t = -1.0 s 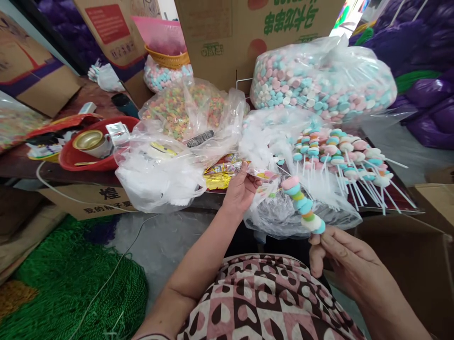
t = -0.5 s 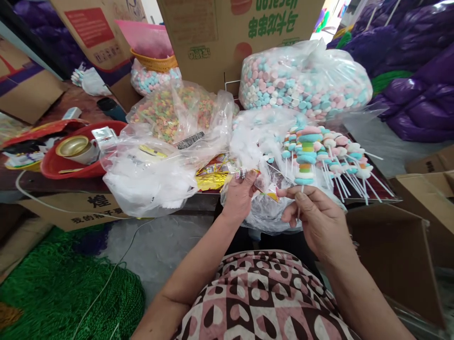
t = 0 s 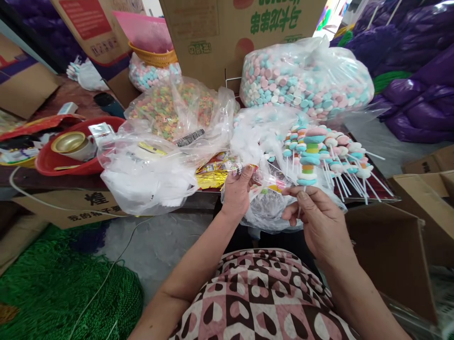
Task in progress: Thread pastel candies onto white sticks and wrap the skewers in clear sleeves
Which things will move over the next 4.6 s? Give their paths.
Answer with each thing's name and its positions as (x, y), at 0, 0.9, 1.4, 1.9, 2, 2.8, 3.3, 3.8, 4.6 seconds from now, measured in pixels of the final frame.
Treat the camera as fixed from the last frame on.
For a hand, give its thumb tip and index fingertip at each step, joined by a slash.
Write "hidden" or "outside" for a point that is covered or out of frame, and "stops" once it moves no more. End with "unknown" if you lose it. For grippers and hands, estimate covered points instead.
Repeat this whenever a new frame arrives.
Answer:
pastel candy skewer: (311, 159) (319, 158) (288, 196) (291, 203) (291, 200) (288, 194) (286, 194) (276, 193) (273, 185)
clear printed sleeve: (268, 182) (262, 178) (255, 178) (251, 177) (251, 175) (247, 175) (247, 173) (250, 169) (257, 160)
left hand: (254, 164)/(251, 165) (250, 164)/(244, 168) (247, 164)/(242, 167) (250, 163)/(242, 166) (249, 162)/(242, 165) (248, 162)/(243, 165) (251, 162)/(244, 163) (262, 167)/(264, 167) (287, 181)/(283, 176)
right hand: (298, 190)/(292, 193) (302, 195)/(298, 198) (304, 224)/(294, 229) (319, 224)/(312, 239) (321, 222)/(314, 236) (304, 224)/(298, 222) (301, 223)/(293, 218) (292, 218)/(284, 215) (291, 210)/(286, 212)

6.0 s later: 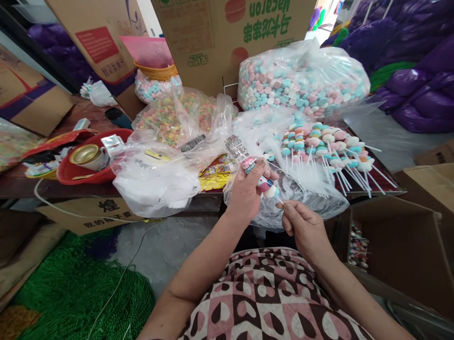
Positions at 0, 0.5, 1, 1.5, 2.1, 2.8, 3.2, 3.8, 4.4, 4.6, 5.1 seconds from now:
pastel candy skewer: (261, 179) (263, 173) (255, 180) (249, 179) (246, 178) (244, 164) (257, 164) (265, 167) (259, 168) (265, 172) (270, 168)
clear printed sleeve: (247, 161) (248, 152) (240, 169) (236, 167) (243, 175) (244, 164) (257, 164) (265, 167) (260, 169) (265, 173) (270, 170)
left hand: (268, 159)/(265, 163) (275, 167)/(275, 163) (250, 157)/(251, 162) (255, 162)/(254, 175) (244, 160)/(245, 157) (267, 182)/(265, 179) (274, 189)/(272, 188) (272, 187)/(267, 187) (266, 183)/(275, 180) (269, 187)/(280, 188) (267, 193)/(267, 196)
right hand: (284, 203)/(277, 208) (281, 204)/(275, 204) (285, 205)/(280, 207) (275, 207)/(271, 209) (273, 207)/(268, 213) (268, 199)/(267, 212) (276, 184)/(270, 184) (273, 192)/(269, 194) (258, 204)/(256, 208) (256, 206)/(259, 209) (269, 197)/(271, 201)

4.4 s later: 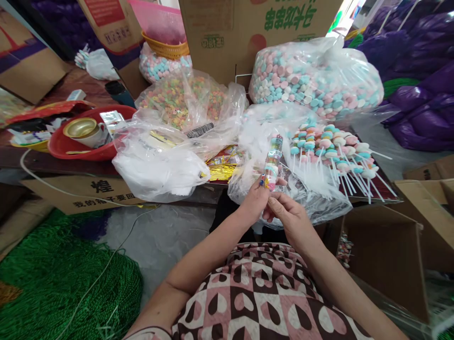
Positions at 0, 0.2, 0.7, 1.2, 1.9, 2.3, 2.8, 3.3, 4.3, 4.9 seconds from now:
pastel candy skewer: (273, 161) (278, 165) (282, 163) (281, 158) (261, 158) (275, 169) (259, 163) (213, 144) (206, 146) (213, 145)
clear printed sleeve: (273, 161) (278, 166) (282, 164) (281, 162) (261, 161) (275, 170) (259, 163) (213, 144) (206, 146) (213, 145)
left hand: (279, 177)/(286, 175) (281, 181)/(289, 184) (275, 187)/(274, 191) (278, 165)/(278, 161) (274, 172)/(275, 180) (280, 191)/(274, 199) (259, 178)/(257, 192) (211, 155)/(213, 165) (212, 159)/(215, 166) (220, 156)/(222, 164)
right hand: (268, 197)/(265, 201) (267, 198)/(267, 202) (279, 191)/(279, 195) (275, 194)/(274, 199) (269, 193)/(271, 201) (263, 169)/(261, 166) (252, 165)/(254, 162) (230, 158)/(226, 159) (233, 160)/(230, 161) (231, 152)/(230, 146)

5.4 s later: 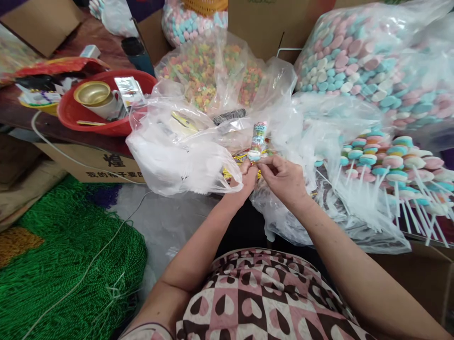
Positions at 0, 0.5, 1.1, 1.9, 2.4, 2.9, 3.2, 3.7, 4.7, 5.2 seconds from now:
pastel candy skewer: (258, 141) (268, 143) (323, 164) (327, 167) (305, 158) (309, 150) (316, 151) (320, 168) (399, 310) hidden
clear printed sleeve: (258, 141) (268, 143) (322, 163) (326, 167) (305, 158) (309, 150) (314, 151) (320, 168) (402, 314) hidden
gold twist tie: (258, 162) (270, 166) (298, 178) (303, 189) (293, 177) (292, 174) (302, 180) (327, 181) (361, 238) hidden
right hand: (262, 163)/(258, 164) (276, 168)/(270, 168) (305, 182)/(297, 178) (308, 191)/(296, 189) (300, 176)/(294, 184) (296, 176)/(293, 181) (309, 182)/(304, 190) (337, 182)/(325, 186) (390, 254)/(374, 249) unknown

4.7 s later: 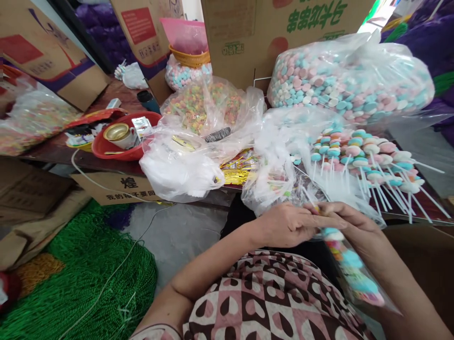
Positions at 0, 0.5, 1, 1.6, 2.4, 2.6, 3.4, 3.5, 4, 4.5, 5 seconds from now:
pastel candy skewer: hidden hidden hidden hidden (349, 144) (352, 145) (329, 147) (328, 146) (322, 152) (313, 153) (311, 156)
left hand: (317, 228)/(342, 227) (289, 189)/(298, 186) (285, 187)/(290, 186) (309, 192)/(317, 193) (295, 197)/(305, 198) (288, 192)/(298, 191) (248, 156)/(248, 158) (246, 156)/(247, 158) (257, 157)/(256, 158) (248, 166)/(245, 164) (242, 155)/(243, 157)

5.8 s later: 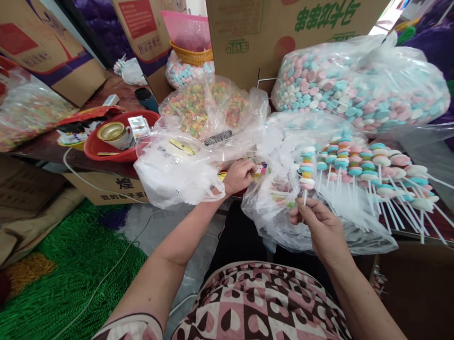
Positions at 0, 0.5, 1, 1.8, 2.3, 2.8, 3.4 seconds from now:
pastel candy skewer: (307, 169) (326, 171) (312, 174) (308, 146) (318, 151) (323, 161) (362, 165)
clear printed sleeve: (258, 170) (257, 173) (255, 172) (276, 171) (300, 186) (304, 195) (307, 201)
left hand: (250, 171)/(257, 171) (258, 173)/(256, 173) (253, 168)/(252, 170) (287, 168)/(285, 171) (306, 185)/(310, 171) (303, 196)/(293, 199) (304, 202)/(290, 203)
right hand: (298, 203)/(297, 202) (293, 208)/(299, 207) (295, 211)/(296, 205) (293, 170)/(292, 164) (307, 184)/(310, 190) (313, 194)/(319, 198) (321, 189)/(325, 203)

